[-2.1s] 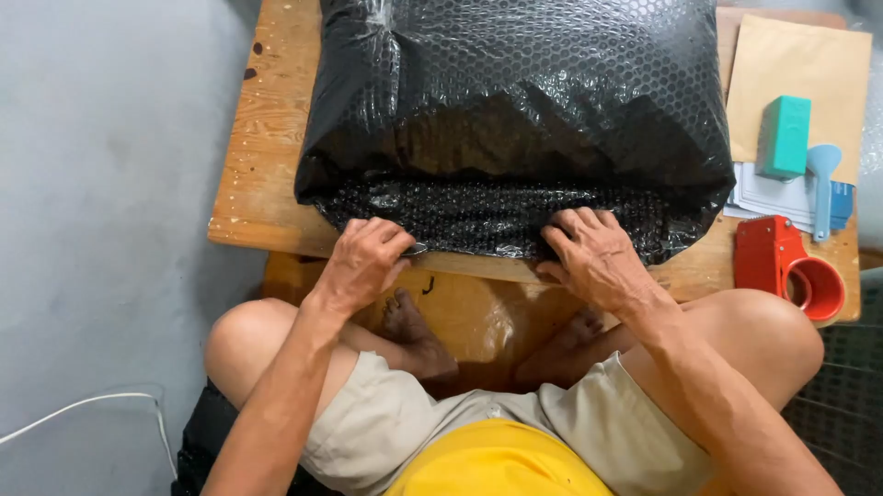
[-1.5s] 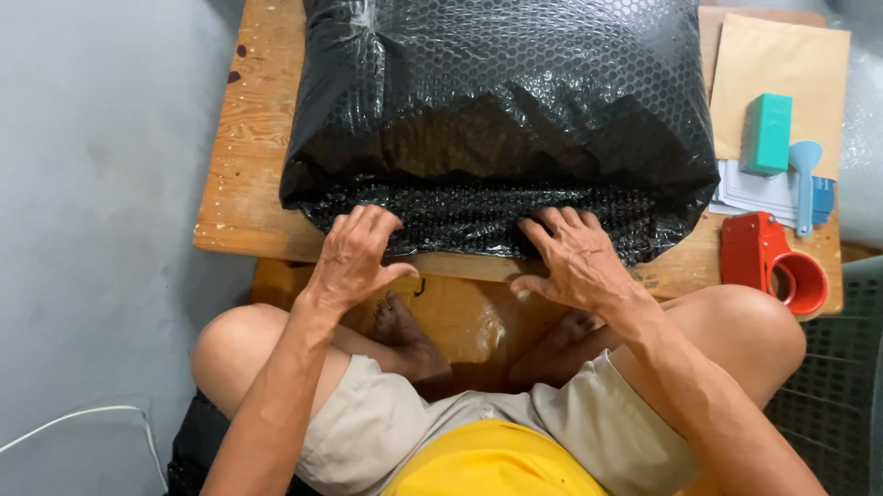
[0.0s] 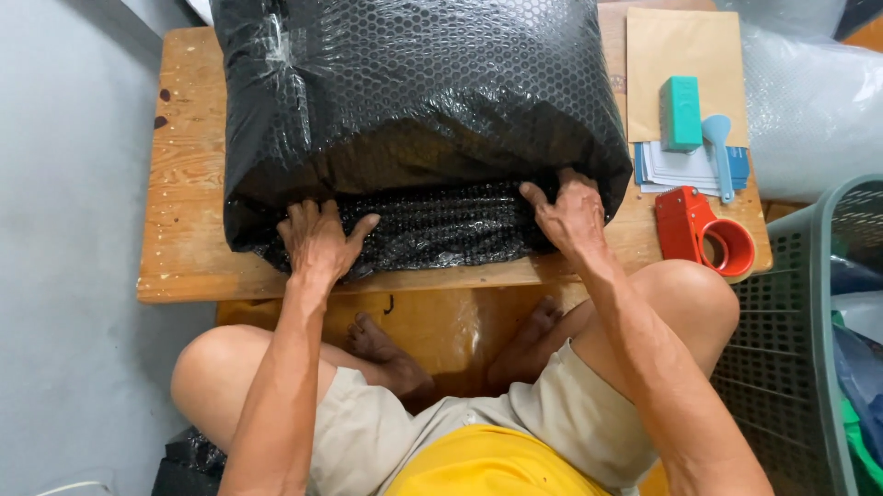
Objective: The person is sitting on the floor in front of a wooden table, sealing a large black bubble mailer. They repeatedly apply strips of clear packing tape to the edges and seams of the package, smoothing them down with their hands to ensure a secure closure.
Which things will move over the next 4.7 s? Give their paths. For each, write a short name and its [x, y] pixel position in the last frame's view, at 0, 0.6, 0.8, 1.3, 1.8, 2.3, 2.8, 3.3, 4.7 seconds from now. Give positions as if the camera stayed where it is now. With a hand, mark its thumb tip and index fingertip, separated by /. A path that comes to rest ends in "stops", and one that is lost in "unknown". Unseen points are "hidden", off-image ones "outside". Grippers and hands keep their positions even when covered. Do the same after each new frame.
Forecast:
red tape dispenser: [700, 234] [700, 234] [700, 234] [700, 234] [700, 234] [700, 234] [702, 228] [699, 305] [506, 361]
left hand: [376, 220]/[333, 213] [309, 194]/[308, 195] [267, 188]/[283, 192] [246, 170]/[286, 182] [259, 174]/[276, 178] [251, 166]/[281, 182] [277, 190]/[309, 206] [474, 259]/[521, 256] [480, 284]/[467, 272]
right hand: [522, 190]/[552, 183] [514, 194]/[555, 176] [517, 204]/[555, 187] [575, 140]/[560, 155] [574, 157]/[572, 159] [617, 200]/[638, 177] [664, 242]/[706, 261] [704, 328]/[694, 321] [501, 377]/[506, 386]

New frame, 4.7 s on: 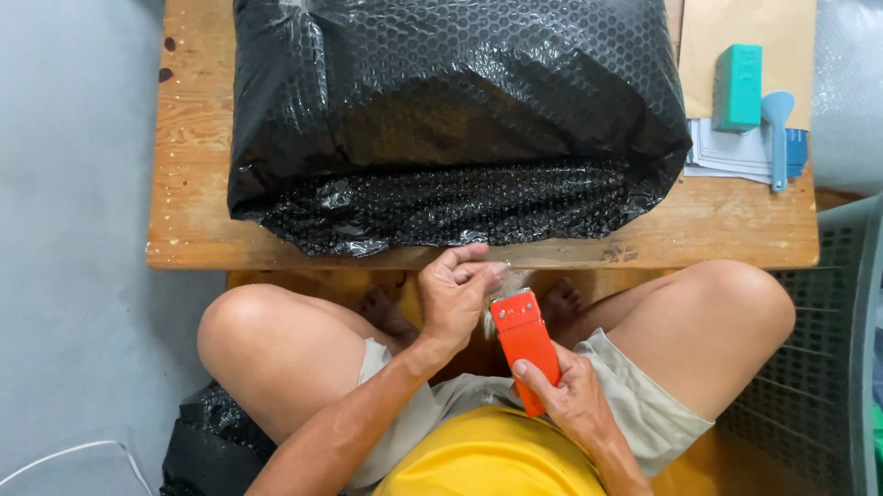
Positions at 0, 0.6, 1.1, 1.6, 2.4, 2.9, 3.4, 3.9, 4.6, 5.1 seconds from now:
large black bubble mailer: [455, 80] [455, 80] [455, 80] [455, 80] [455, 80] [455, 80] [455, 80] [454, 55] [450, 41] [445, 13]
red tape dispenser: [524, 347] [523, 349] [526, 345] [629, 272] [771, 224] stops
strip of clear packing tape: [505, 280] [505, 282] [513, 282] [585, 297] [489, 257] [497, 293] [496, 297] [543, 250] [499, 181] [511, 102]
left hand: [502, 265]/[488, 251] [501, 263]/[484, 240] [539, 334]/[555, 317] [593, 344]/[591, 312] [420, 220]/[471, 203] [426, 249]/[472, 224] [486, 322]/[466, 251] [425, 241]/[429, 220] [403, 223]/[421, 205] [388, 136]/[388, 134]
right hand: [518, 364]/[523, 373] [514, 361]/[526, 374] [516, 344]/[528, 361] [619, 281]/[621, 296] [780, 216]/[802, 200] [523, 274]/[524, 263] [516, 310]/[519, 305] [554, 294]/[578, 264] [528, 211]/[516, 182] [532, 131]/[525, 96]

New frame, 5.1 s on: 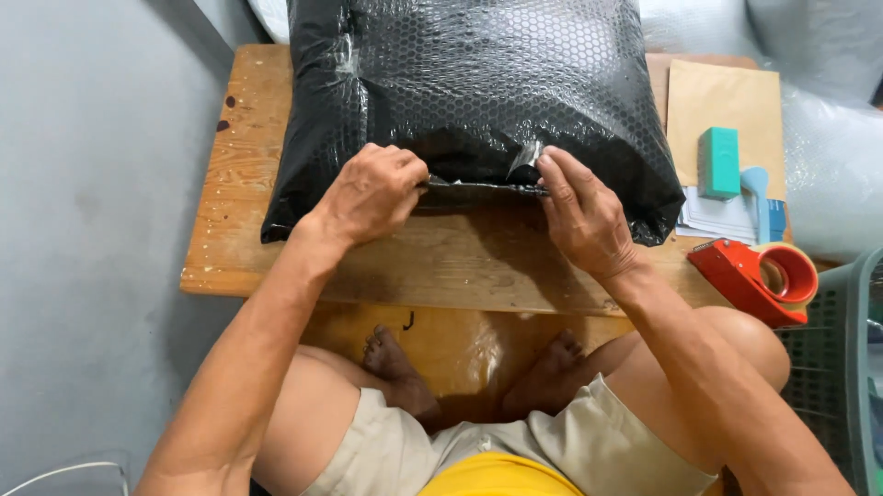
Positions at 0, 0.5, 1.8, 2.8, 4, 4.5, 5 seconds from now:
strip of clear packing tape: [526, 158] [535, 108] [687, 149] [514, 106] [469, 152] [467, 151] [481, 153]
left hand: [416, 183]/[417, 181] [454, 182]/[449, 153] [466, 172]/[455, 163] [465, 171]/[457, 157] [458, 152]/[461, 161] [471, 162]/[454, 159] [467, 165]/[461, 157]
right hand: [543, 183]/[538, 154] [538, 152]/[552, 108] [638, 201]/[692, 161] [516, 148]/[536, 101] [474, 160]/[491, 144] [456, 151]/[482, 117] [485, 174]/[503, 153]

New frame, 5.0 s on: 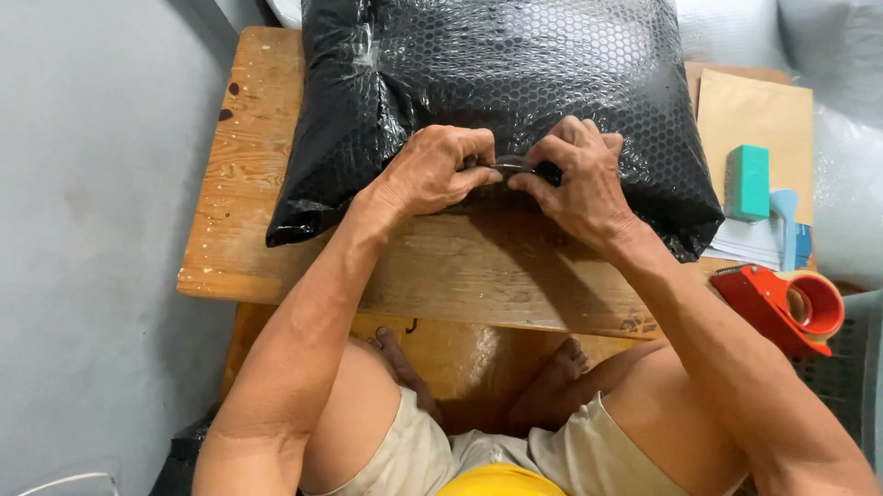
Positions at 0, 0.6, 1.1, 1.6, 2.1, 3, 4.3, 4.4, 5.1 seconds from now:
strip of clear packing tape: [508, 165] [508, 160] [504, 149] [500, 141] [497, 139] [495, 150] [511, 150] [512, 154] [511, 158]
left hand: [493, 177]/[487, 169] [489, 175]/[486, 161] [495, 163]/[481, 127] [498, 142]/[463, 117] [496, 126]/[459, 118] [497, 143]/[461, 118] [503, 148]/[497, 149] [500, 150]/[489, 149] [447, 151]/[443, 115]
right hand: [510, 187]/[532, 166] [518, 163]/[531, 164] [514, 158]/[546, 151] [503, 140]/[556, 130] [498, 124]/[552, 123] [494, 155]/[552, 127] [512, 155]/[524, 154] [525, 162]/[536, 158] [599, 177]/[596, 170]

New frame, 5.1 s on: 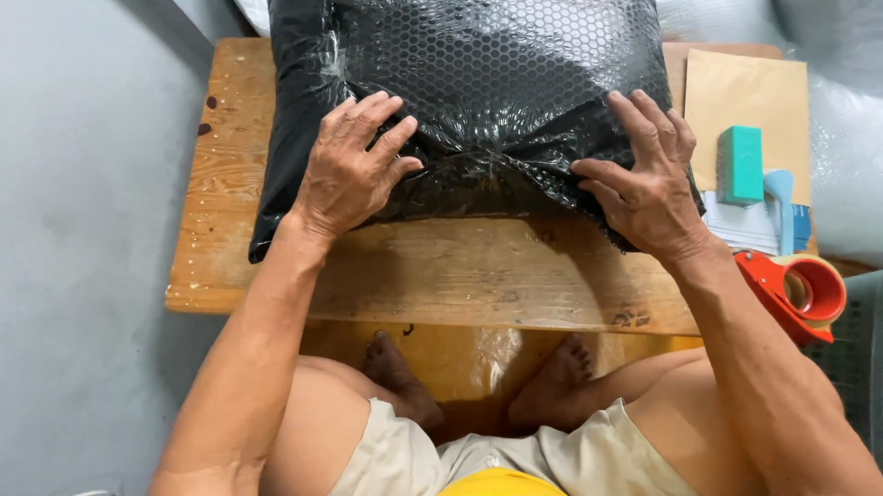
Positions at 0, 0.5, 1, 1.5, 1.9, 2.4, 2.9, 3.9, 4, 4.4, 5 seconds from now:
large black bubble mailer: [472, 88] [469, 90] [468, 84] [463, 86] [456, 103] [456, 103] [451, 104] [452, 105] [448, 105] [443, 101] [459, 86]
left hand: [420, 159]/[413, 123] [312, 186]/[294, 179] [308, 233]/[304, 220] [313, 235]/[281, 222] [284, 251]/[258, 225] [263, 239]/[264, 222] [265, 237]/[265, 228] [275, 247]/[265, 239] [275, 240]/[268, 243] [289, 227]/[292, 224] [305, 225]/[292, 217]
right hand: [580, 175]/[575, 168] [557, 172]/[577, 147] [562, 175]/[577, 146] [474, 200]/[481, 181] [387, 245]/[392, 236] [267, 247]/[265, 251] [294, 243]/[299, 249] [271, 230]/[275, 234] [265, 237]/[276, 232] [337, 220]/[339, 202] [360, 220]/[365, 203]

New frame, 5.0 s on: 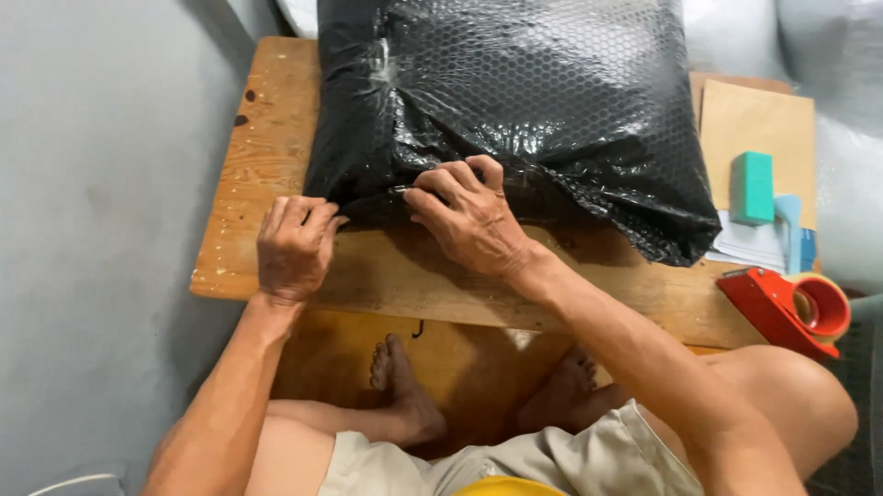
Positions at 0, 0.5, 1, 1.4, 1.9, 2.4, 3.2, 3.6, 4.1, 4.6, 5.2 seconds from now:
large black bubble mailer: [508, 94] [519, 104] [520, 108] [522, 109] [529, 110] [517, 112] [522, 110] [531, 103] [527, 107] [528, 106] [535, 110]
left hand: [343, 217]/[332, 208] [549, 232]/[543, 229] [644, 210]/[640, 215] [632, 223]/[640, 211] [653, 221]/[655, 215] [620, 237]/[631, 220] [653, 206]/[638, 207] [662, 207]/[650, 206] [659, 211]/[646, 214] [658, 211]/[642, 213] [670, 227]/[642, 205]
right hand: [412, 211]/[414, 196] [710, 262]/[725, 257] [679, 246]/[691, 246] [664, 244]/[694, 245] [691, 236]/[686, 235] [652, 242]/[666, 240] [665, 220]/[697, 213] [660, 226]/[696, 210] [664, 248]/[691, 244] [669, 238]/[692, 231] [679, 228]/[686, 226]

